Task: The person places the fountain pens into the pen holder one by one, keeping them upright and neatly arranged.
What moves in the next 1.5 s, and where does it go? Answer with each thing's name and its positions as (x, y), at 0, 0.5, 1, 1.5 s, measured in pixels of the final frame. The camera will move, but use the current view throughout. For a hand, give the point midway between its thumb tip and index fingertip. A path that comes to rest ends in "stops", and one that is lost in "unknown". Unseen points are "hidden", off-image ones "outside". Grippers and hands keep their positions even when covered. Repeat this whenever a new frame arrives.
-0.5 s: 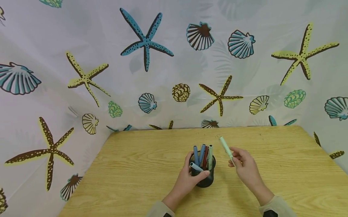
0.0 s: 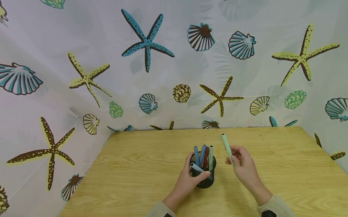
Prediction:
pale mint green fountain pen: (228, 151) (226, 149) (221, 145) (216, 149)
right hand: (215, 148) (212, 144) (208, 141) (204, 144)

